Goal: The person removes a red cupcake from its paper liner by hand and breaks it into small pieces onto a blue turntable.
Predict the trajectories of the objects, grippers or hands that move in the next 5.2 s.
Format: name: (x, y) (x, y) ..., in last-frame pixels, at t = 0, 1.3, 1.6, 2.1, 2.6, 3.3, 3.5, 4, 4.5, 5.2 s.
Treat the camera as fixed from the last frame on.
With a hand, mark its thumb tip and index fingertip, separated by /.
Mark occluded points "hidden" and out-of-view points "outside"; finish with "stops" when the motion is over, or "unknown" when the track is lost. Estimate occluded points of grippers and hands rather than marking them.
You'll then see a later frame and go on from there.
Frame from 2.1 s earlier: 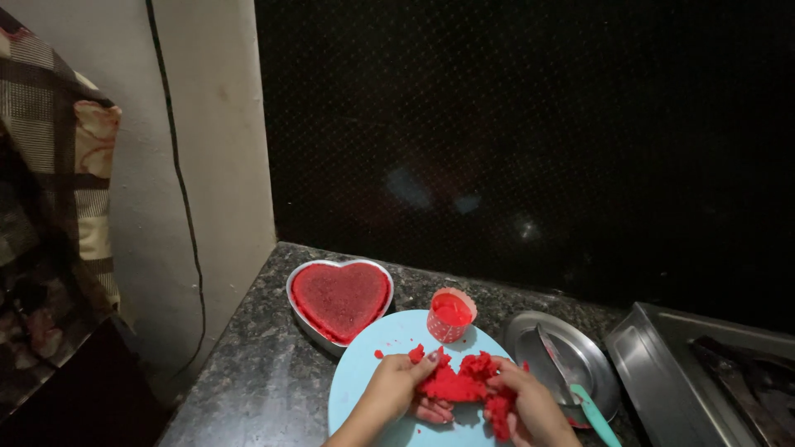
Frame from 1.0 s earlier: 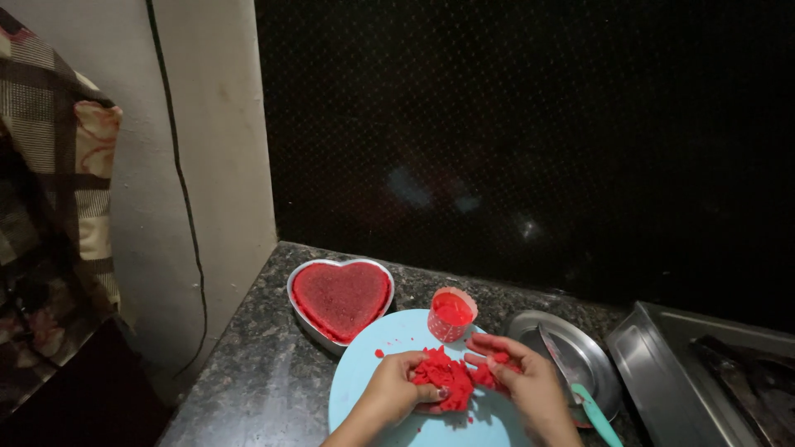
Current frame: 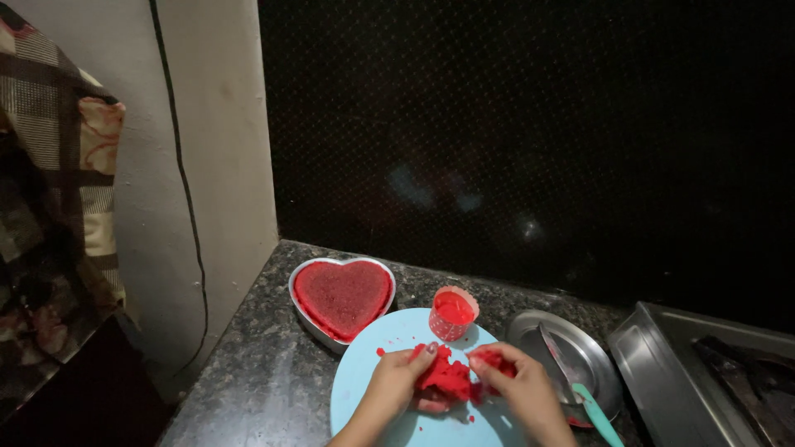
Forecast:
crumbly red cupcake sponge: (447, 377) (447, 376) (450, 386) (453, 385) (457, 381) (440, 381) (441, 382) (424, 376) (433, 372) (444, 359)
left hand: (430, 348)/(443, 367) (448, 388)/(445, 367) (439, 358)/(446, 370) (449, 366)/(448, 378) (454, 373)/(453, 362) (430, 345)/(419, 365) (433, 358)/(432, 350) (399, 329)/(406, 320) (407, 351)/(419, 327) (432, 348)/(433, 345)
right hand: (476, 357)/(481, 362) (484, 361)/(473, 365) (468, 364)/(483, 361) (480, 362)/(480, 355) (478, 376)/(473, 352) (445, 385)/(457, 370) (462, 369)/(451, 348) (419, 408)/(416, 350) (427, 390)/(432, 362) (460, 357)/(459, 332)

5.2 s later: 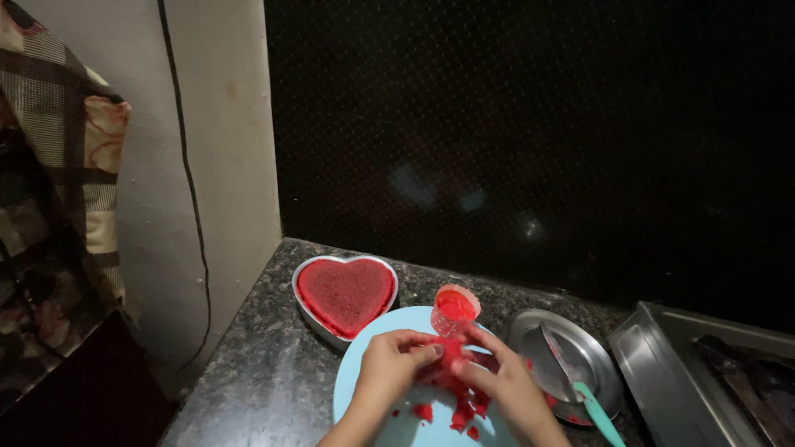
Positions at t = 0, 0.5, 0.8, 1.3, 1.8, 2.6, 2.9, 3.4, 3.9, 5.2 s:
crumbly red cupcake sponge: (447, 359) (452, 351) (448, 350) (460, 353) (458, 354) (462, 357) (460, 356) (454, 359) (455, 357) (441, 376)
left hand: (435, 347)/(436, 345) (447, 343)/(447, 348) (442, 342)/(438, 347) (434, 333)/(450, 347) (451, 347)/(452, 340) (444, 342)/(462, 349) (446, 346)/(455, 348) (443, 355)/(449, 353) (428, 314)/(460, 342) (415, 335)/(424, 324)
right hand: (464, 356)/(462, 332) (457, 365)/(461, 337) (452, 367)/(463, 329) (471, 348)/(466, 338) (476, 346)/(458, 341) (476, 353)/(469, 333) (476, 345)/(457, 345) (470, 351)/(454, 342) (456, 352)/(459, 335) (442, 400)/(474, 347)

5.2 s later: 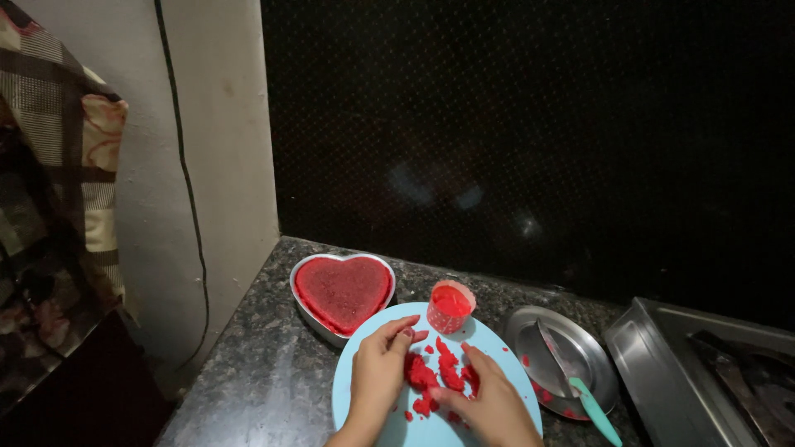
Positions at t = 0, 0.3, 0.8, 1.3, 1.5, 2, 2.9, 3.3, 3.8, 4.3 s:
crumbly red cupcake sponge: (435, 372) (434, 376) (430, 379) (428, 382) (437, 374) (446, 369) (451, 372) (455, 376) (459, 376) (462, 381)
left hand: (408, 332)/(417, 321) (421, 345)/(411, 345) (410, 334)/(417, 330) (411, 345)/(414, 338) (420, 347)/(418, 342) (440, 357)/(439, 363) (444, 371)/(435, 363) (438, 390)/(447, 364) (435, 360)/(437, 355) (390, 328)/(393, 321)
right hand: (436, 396)/(467, 343) (443, 383)/(448, 348) (440, 399)/(440, 358) (438, 402)/(435, 362) (448, 390)/(452, 355) (457, 373)/(453, 371) (472, 366)/(456, 363) (471, 364)/(459, 362) (451, 376)/(457, 347) (489, 365)/(475, 342)

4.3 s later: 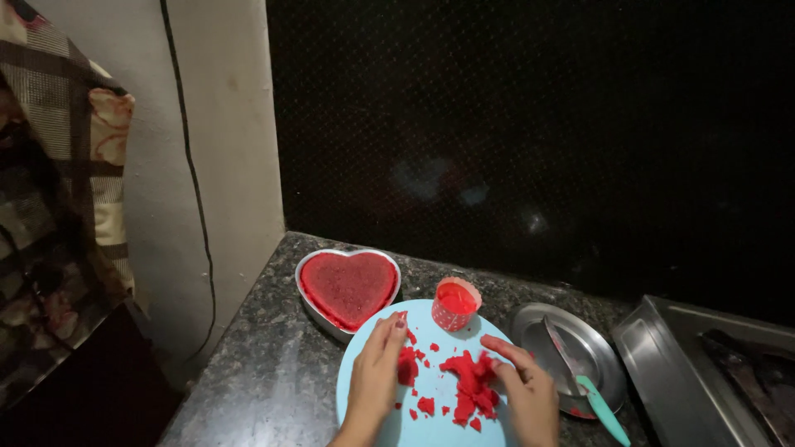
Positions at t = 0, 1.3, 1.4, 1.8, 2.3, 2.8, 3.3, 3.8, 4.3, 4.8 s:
crumbly red cupcake sponge: (470, 380) (463, 371) (465, 364) (452, 346) (415, 350) (404, 361) (404, 334) (391, 351) (390, 362) (404, 350)
left hand: (397, 326)/(399, 320) (354, 319)/(400, 309) (357, 318)/(403, 311) (385, 316)/(418, 314) (400, 320)/(412, 325) (396, 306)/(413, 329) (369, 305)/(405, 311) (380, 313)/(394, 321) (388, 312)/(406, 326) (378, 319)/(405, 318)
right hand: (496, 365)/(482, 342) (462, 330)/(460, 373) (472, 319)/(468, 368) (489, 324)/(461, 340) (478, 345)/(469, 338) (435, 377)/(441, 354) (429, 373)/(442, 348) (423, 379)/(422, 343) (439, 404)/(425, 369) (477, 370)/(453, 346)

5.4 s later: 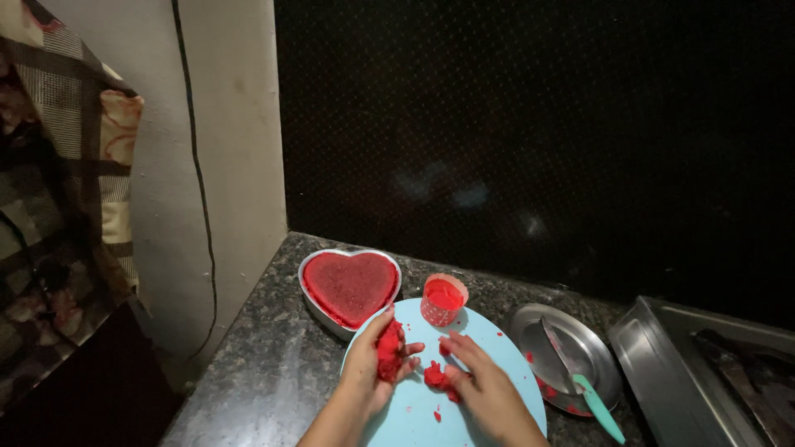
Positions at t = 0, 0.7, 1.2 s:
crumbly red cupcake sponge: (391, 351) (395, 362) (407, 345)
left hand: (385, 307)/(400, 324) (396, 309)/(393, 354) (390, 316)/(410, 318)
right hand: (454, 365)/(452, 335) (470, 369)/(457, 354) (489, 361)/(478, 361)

